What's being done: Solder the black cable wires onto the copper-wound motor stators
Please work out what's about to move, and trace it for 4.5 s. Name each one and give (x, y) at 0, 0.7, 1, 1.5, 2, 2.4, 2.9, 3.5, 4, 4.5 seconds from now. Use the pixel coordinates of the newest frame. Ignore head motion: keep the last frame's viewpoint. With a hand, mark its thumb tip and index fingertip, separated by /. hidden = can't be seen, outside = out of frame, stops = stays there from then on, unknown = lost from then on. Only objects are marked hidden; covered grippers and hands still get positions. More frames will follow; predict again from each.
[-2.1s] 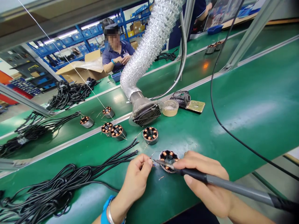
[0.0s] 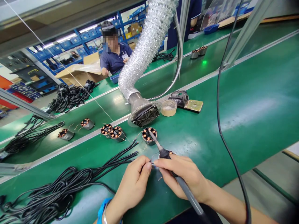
soldering iron: (180, 181) (183, 182) (180, 181) (218, 197) (217, 189) (218, 191) (213, 205) (219, 207) (223, 210) (223, 206)
right hand: (165, 168)/(156, 164) (167, 171)/(163, 169) (166, 166)/(160, 166) (192, 184)/(179, 168) (191, 180)/(181, 173) (191, 180)/(181, 174) (189, 192)/(178, 184) (194, 193)/(183, 186) (195, 193)/(183, 185) (197, 192)/(184, 182)

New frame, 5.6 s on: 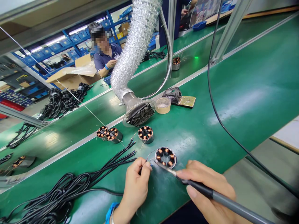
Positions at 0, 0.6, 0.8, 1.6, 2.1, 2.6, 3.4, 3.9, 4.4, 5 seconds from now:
soldering iron: (214, 195) (210, 195) (217, 194) (217, 191) (214, 148) (194, 116) (165, 156) (167, 151) (163, 148) (163, 151)
black cable: (107, 190) (106, 191) (107, 191) (107, 191) (106, 192) (107, 191) (102, 188) (103, 187) (103, 186) (104, 184)
left hand: (149, 160)/(148, 173) (149, 161)/(148, 173) (149, 161)/(148, 173) (150, 160)/(149, 172) (150, 160)/(148, 173) (150, 160)/(148, 173) (147, 164)/(143, 166) (144, 159)/(144, 167) (146, 158)/(143, 165) (145, 155)/(144, 166)
right hand: (191, 185)/(179, 177) (189, 187)/(177, 179) (194, 184)/(180, 177) (194, 182)/(180, 175) (192, 142)/(185, 137) (181, 110)/(179, 104) (156, 155)/(149, 155) (155, 154)/(152, 153) (150, 150)/(146, 149) (151, 150)/(148, 152)

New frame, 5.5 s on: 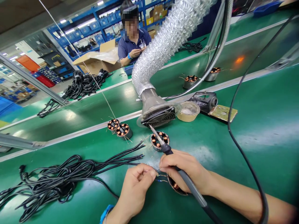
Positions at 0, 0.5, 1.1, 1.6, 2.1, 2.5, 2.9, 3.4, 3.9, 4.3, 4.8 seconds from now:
soldering iron: (183, 175) (184, 175) (184, 176) (185, 176) (185, 174) (185, 175) (190, 187) (191, 196) (190, 199) (190, 199) (187, 197)
black cable: (106, 186) (106, 185) (107, 185) (109, 188) (111, 188) (109, 187) (108, 188) (107, 192) (108, 192) (108, 191) (109, 190)
left hand: (157, 169)/(156, 179) (156, 168)/(153, 178) (156, 167)/(157, 178) (161, 175)/(158, 180) (161, 173)/(163, 179) (155, 173)/(155, 181) (161, 177)/(160, 183) (161, 182)/(155, 186) (163, 180)/(161, 191) (163, 183)/(159, 189) (160, 181)/(152, 193)
right hand: (165, 165)/(162, 169) (166, 165)/(163, 169) (166, 166)/(164, 171) (165, 171)/(163, 171) (165, 168)/(163, 168) (166, 169)/(163, 169) (172, 179)/(165, 178) (172, 185)/(165, 185) (172, 184)/(165, 188) stops

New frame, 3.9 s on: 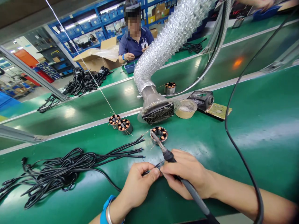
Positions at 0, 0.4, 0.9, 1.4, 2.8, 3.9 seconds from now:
soldering iron: (185, 182) (184, 182) (182, 180) (183, 180) (185, 179) (202, 170)
black cable: (110, 180) (114, 177) (116, 174) (117, 173) (125, 171) outside
left hand: (161, 168)/(159, 179) (161, 170)/(157, 176) (158, 169)/(151, 180) (154, 169)/(152, 185) (162, 171)/(156, 183) (141, 141)/(145, 141)
right hand: (169, 171)/(163, 173) (170, 171)/(163, 174) (171, 170)/(164, 174) (173, 171)/(169, 177) (174, 169)/(169, 176) (183, 169)/(184, 164)

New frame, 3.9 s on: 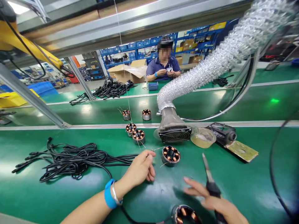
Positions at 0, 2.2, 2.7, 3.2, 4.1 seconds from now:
soldering iron: (216, 205) (200, 188) hidden hidden (211, 201)
copper-wound motor stator: (171, 156) (183, 180) hidden hidden hidden
black cable: hidden hidden (110, 168) outside (133, 166)
left hand: (154, 154)/(157, 156) (174, 188)/(171, 195) (139, 171)/(141, 169) (25, 121)/(28, 124) (170, 171)/(168, 183)
right hand: (194, 198)/(196, 191) (181, 188)/(185, 171) unknown

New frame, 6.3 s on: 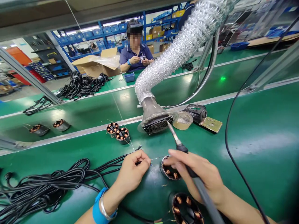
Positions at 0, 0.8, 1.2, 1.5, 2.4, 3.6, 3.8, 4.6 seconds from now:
soldering iron: (197, 180) (210, 167) (207, 170) (206, 175) (210, 186) (240, 168) (237, 164) (243, 160)
left hand: (150, 161)/(148, 167) (151, 159)/(149, 165) (152, 159)/(151, 166) (152, 159)/(151, 166) (152, 159)/(151, 166) (152, 166)/(153, 172) (152, 165)/(152, 171) (154, 160)/(150, 169)
right hand: (177, 165)/(169, 153) (188, 161)/(181, 159) (185, 164)/(177, 160) (186, 169)/(176, 164) (190, 177)/(178, 170) (212, 160)/(205, 151) (209, 154)/(204, 146) (219, 145)/(213, 136)

